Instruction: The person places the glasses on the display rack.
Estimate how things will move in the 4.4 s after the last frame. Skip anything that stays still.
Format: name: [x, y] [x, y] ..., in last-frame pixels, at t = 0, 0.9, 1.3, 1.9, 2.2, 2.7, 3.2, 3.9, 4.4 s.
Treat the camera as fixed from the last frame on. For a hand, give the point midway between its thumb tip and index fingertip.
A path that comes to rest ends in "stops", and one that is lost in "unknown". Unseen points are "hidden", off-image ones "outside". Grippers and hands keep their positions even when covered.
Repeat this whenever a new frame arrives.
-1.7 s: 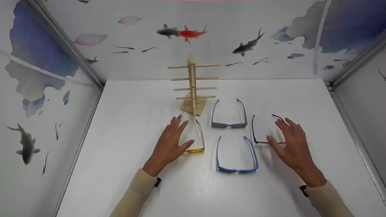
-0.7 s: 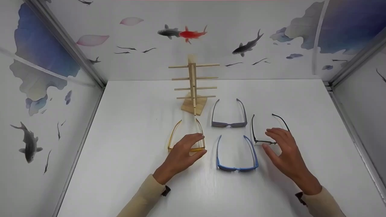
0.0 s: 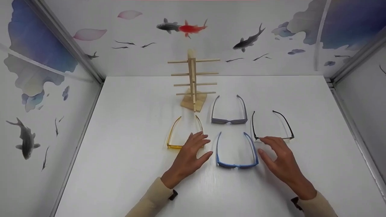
blue sunglasses: [237, 166] [237, 166] [237, 166] [237, 165] [237, 165] [236, 166] [234, 165] [226, 158] [219, 150]
left hand: [214, 147] [222, 159] [221, 156] [222, 151] [223, 149] [222, 149] [219, 148] [209, 142] [203, 135]
right hand: [261, 145] [259, 152] [258, 153] [255, 153] [255, 152] [255, 152] [253, 149] [244, 139] [237, 132]

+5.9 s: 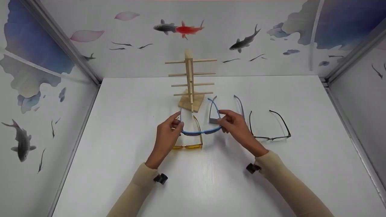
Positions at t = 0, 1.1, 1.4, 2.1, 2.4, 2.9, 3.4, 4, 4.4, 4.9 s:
blue sunglasses: [201, 132] [199, 125] [198, 124] [195, 119] [195, 119] [194, 116] [194, 111] stops
left hand: [186, 118] [183, 113] [182, 112] [180, 107] [180, 107] [179, 104] [180, 101] stops
right hand: [220, 116] [216, 112] [216, 112] [214, 108] [214, 108] [213, 105] [214, 101] stops

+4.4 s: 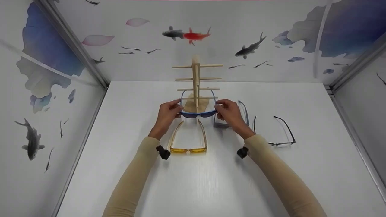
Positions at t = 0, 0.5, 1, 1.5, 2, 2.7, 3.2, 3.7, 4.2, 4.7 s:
left hand: [185, 104] [185, 104] [184, 104] [184, 103] [180, 103] [176, 111] [176, 118] [176, 124] [175, 130] [176, 135]
right hand: [218, 106] [216, 106] [216, 107] [215, 107] [217, 107] [222, 118] [222, 124] [219, 131] [218, 135] [214, 141]

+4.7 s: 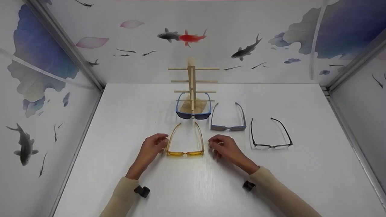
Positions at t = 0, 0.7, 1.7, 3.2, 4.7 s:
yellow sunglasses: [185, 153] [185, 153] [185, 154] [193, 151] [192, 138]
left hand: [172, 138] [171, 142] [172, 145] [179, 141] [177, 126]
right hand: [211, 143] [208, 147] [205, 147] [215, 145] [213, 132]

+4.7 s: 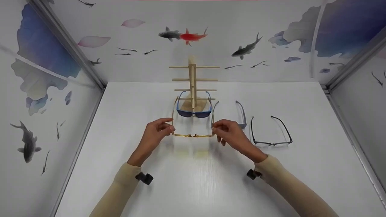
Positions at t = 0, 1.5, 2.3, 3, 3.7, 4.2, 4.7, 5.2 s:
yellow sunglasses: [193, 136] [194, 127] [193, 121] [193, 117] [194, 114] [194, 111] [194, 109] [194, 107]
left hand: [178, 124] [179, 115] [178, 110] [179, 107] [179, 104] [179, 101] [178, 100] [180, 98]
right hand: [214, 129] [216, 120] [215, 115] [216, 111] [216, 108] [215, 106] [214, 104] [215, 102]

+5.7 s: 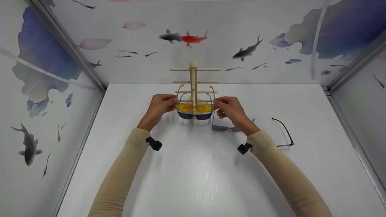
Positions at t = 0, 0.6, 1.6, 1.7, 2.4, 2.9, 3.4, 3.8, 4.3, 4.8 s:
left hand: [181, 99] [180, 98] [175, 108] [176, 110] [184, 118] [190, 123] [198, 125] [204, 126] [209, 127] [212, 129]
right hand: [216, 102] [215, 102] [231, 110] [232, 110] [238, 115] [244, 117] [251, 119] [255, 121] [258, 122] [260, 126]

